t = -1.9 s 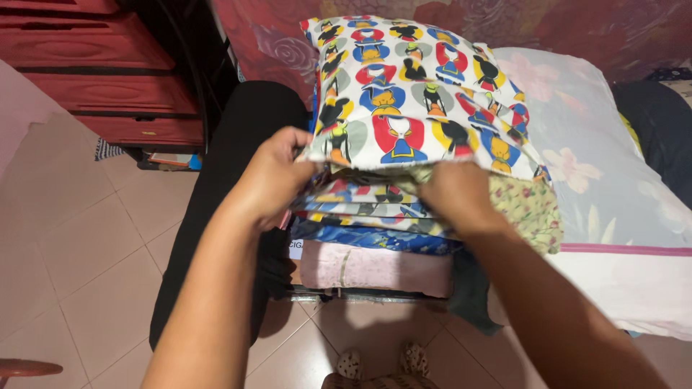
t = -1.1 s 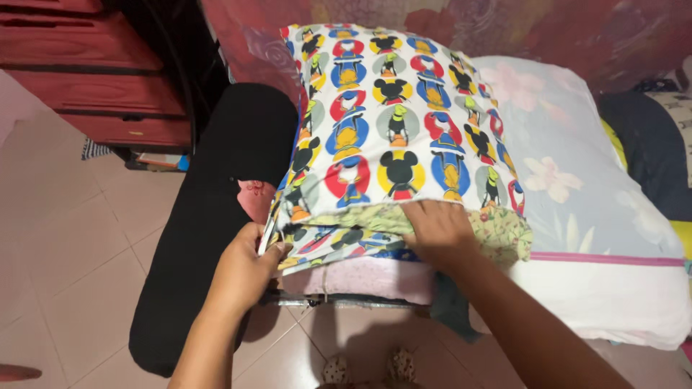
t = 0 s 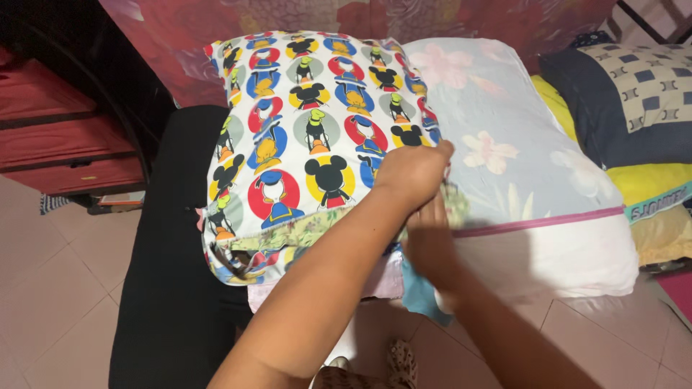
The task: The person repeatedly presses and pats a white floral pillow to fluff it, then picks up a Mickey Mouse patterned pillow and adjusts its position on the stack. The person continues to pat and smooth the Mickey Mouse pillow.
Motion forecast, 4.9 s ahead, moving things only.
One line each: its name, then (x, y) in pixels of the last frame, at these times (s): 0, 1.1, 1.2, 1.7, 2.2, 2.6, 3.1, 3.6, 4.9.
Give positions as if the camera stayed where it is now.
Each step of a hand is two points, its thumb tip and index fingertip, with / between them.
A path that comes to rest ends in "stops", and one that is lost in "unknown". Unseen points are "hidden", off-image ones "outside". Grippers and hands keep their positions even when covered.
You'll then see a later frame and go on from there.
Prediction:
Mickey Mouse patterned pillowcase: (322, 140) (327, 139) (327, 139) (333, 145) (340, 144) (336, 142) (341, 155) (342, 143) (333, 146)
green floral pillow: (319, 227) (336, 232) (333, 230) (310, 241) (340, 231) (343, 234) (353, 251) (350, 242) (360, 233)
left hand: (436, 163)/(439, 159) (426, 232)/(444, 214) (421, 222)/(446, 206) (411, 223)/(413, 207) (301, 262)/(306, 247) (242, 276)/(229, 272) (274, 305)/(264, 283) (246, 259)/(234, 219) (323, 229)/(337, 204)
right hand: (402, 228)/(403, 190) (462, 183)/(453, 176) (473, 191)/(465, 186) (510, 239)/(500, 235) (476, 241)/(481, 234) (503, 222)/(490, 220) (531, 216)/(522, 222) (468, 229)/(468, 214) (442, 208)/(445, 182)

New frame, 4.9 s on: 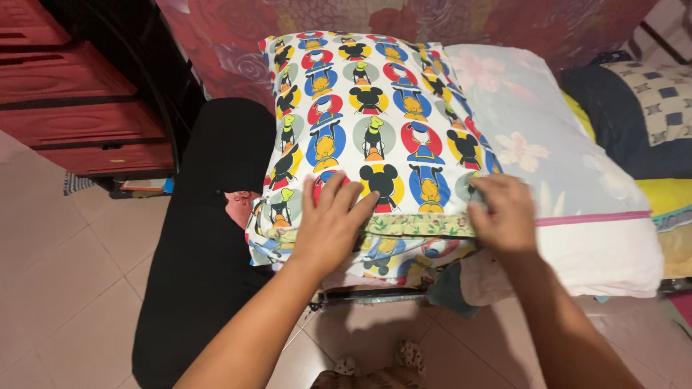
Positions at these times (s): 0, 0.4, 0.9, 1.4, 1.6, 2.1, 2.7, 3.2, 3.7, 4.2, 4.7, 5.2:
green floral pillow: (395, 225) (392, 230) (333, 231) (306, 245) (298, 243) (304, 244) (307, 241) (355, 246) stops
left hand: (355, 220)/(371, 196) (375, 228)/(374, 227) (404, 226)/(412, 210) (411, 197)/(417, 184) (413, 195)/(417, 181) (407, 217)/(408, 204) (405, 223)/(401, 208) (335, 242)/(328, 245) (293, 253)/(281, 259) (316, 213)/(309, 195) (352, 203)/(336, 165) (273, 257)/(277, 253)
right hand: (470, 209)/(475, 184) (407, 222)/(408, 195) (411, 184)/(409, 175) (424, 249)/(421, 241) (425, 269)/(426, 262) (437, 269)/(442, 255) (522, 234)/(510, 224) (522, 254)/(519, 235) (524, 257)/(527, 249) (533, 208)/(537, 188) (420, 201)/(434, 164) (436, 245)/(441, 220)

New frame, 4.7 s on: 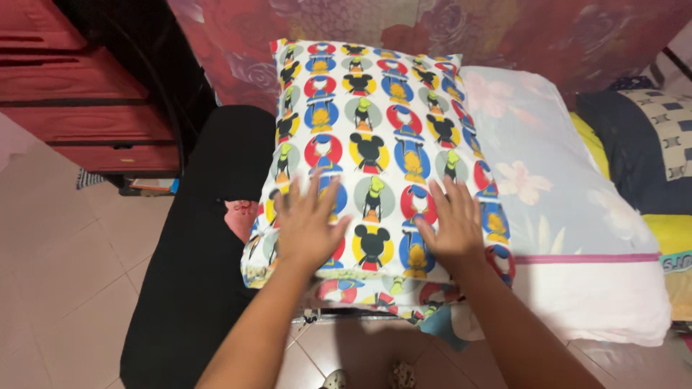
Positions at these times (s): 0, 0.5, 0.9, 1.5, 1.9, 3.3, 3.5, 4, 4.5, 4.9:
Mickey Mouse patterned pillowcase: (372, 164) (375, 163) (378, 163) (366, 157) (379, 160) (370, 160) (368, 158) (357, 164) (366, 159) (376, 162)
left hand: (349, 219)/(335, 180) (268, 268)/(272, 263) (271, 280)/(265, 281) (266, 287)/(267, 290) (254, 284)/(251, 287) (329, 225)/(313, 228) (311, 215)/(291, 225) (316, 208)/(297, 208) (332, 181)/(315, 184) (336, 191)/(320, 192)
right hand: (419, 220)/(434, 184) (432, 267)/(439, 242) (339, 318)/(333, 289) (296, 311)/(301, 280) (315, 258)/(315, 253) (337, 245)/(340, 232) (373, 253)/(372, 245) (467, 259)/(459, 258) (382, 338)/(364, 307) (443, 329)/(452, 318)

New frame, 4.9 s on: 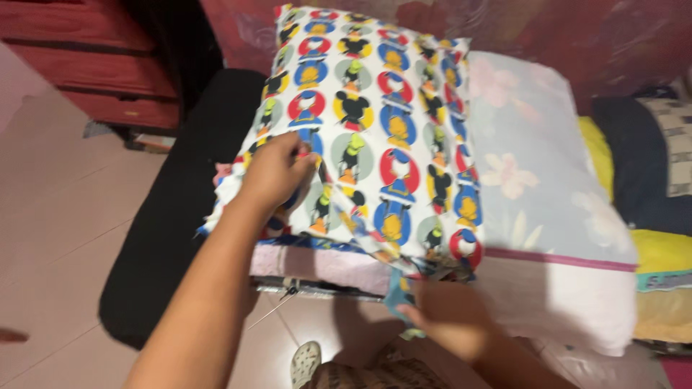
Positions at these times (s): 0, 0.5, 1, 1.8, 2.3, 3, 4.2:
Mickey Mouse patterned pillowcase: (362, 135) (379, 133) (369, 130) (364, 126) (355, 138) (353, 129) (350, 126)
left hand: (317, 160)/(301, 159) (310, 126)/(299, 125) (240, 157)/(240, 155) (249, 121)/(243, 133) (367, 104)/(367, 77) (436, 138)/(435, 149) (422, 169)/(420, 162)
right hand: (410, 309)/(421, 300) (503, 192)/(503, 183) (499, 156)/(497, 155) (467, 165)/(469, 168) (483, 171)/(484, 179) (435, 246)/(437, 224) (490, 176)/(485, 186)

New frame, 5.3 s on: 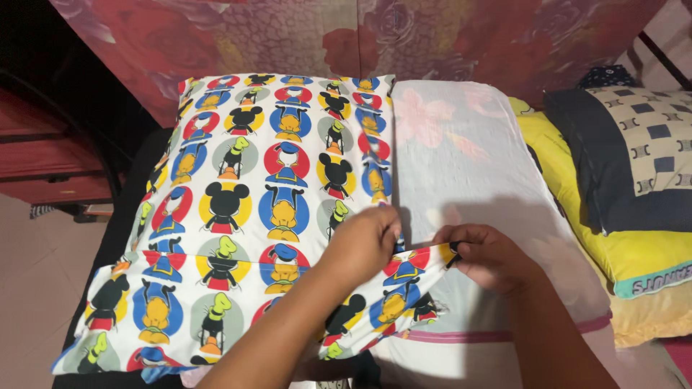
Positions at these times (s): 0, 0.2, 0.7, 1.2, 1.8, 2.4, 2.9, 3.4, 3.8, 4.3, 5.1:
Mickey Mouse patterned pillowcase: (259, 214) (262, 216) (263, 211) (263, 215) (260, 213) (259, 217) (249, 219) (252, 219) (249, 220) stops
left hand: (394, 231)/(392, 231) (390, 237)/(386, 241) (392, 236)/(394, 234) (374, 234)/(376, 237) (382, 260)/(380, 242) (371, 240)/(368, 241) (382, 250)/(375, 250) (385, 246)/(383, 249) (385, 249)/(381, 251) (372, 251)/(373, 251) (373, 240)/(373, 243)
right hand: (463, 247)/(447, 244) (443, 231)/(436, 232) (417, 225)/(411, 226) (408, 199)/(403, 209) (328, 238)/(336, 236) (385, 272)/(386, 270) (384, 282)/(367, 278) (374, 274)/(367, 267) (382, 278)/(375, 273) (405, 266)/(412, 270) (385, 279)/(377, 278)

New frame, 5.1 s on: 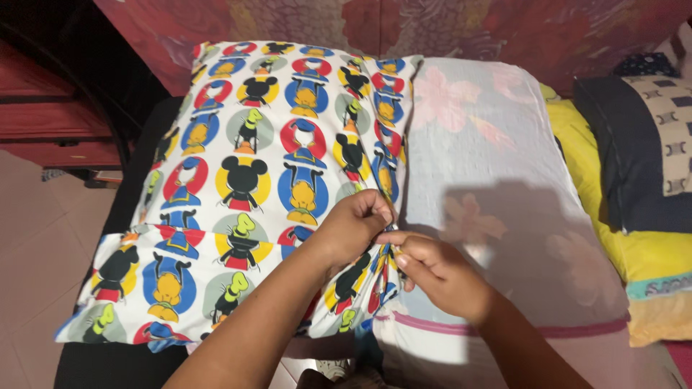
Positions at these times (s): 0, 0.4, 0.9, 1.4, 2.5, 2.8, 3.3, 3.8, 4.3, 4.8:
left hand: (388, 219)/(388, 223) (394, 220)/(394, 227) (372, 258)/(368, 259) (393, 254)/(389, 251) (382, 230)/(372, 227) (390, 208)/(388, 226) (391, 221)/(395, 222) (392, 235)/(385, 220) (390, 229)/(390, 218) (379, 239)/(385, 235)
right hand: (400, 259)/(392, 258) (423, 240)/(414, 249) (417, 210)/(424, 224) (399, 220)/(403, 231) (392, 252)/(397, 254) (389, 256)/(392, 251) (394, 240)/(394, 241) (402, 223)/(398, 230) (401, 212)/(396, 218) (401, 231)/(405, 214)

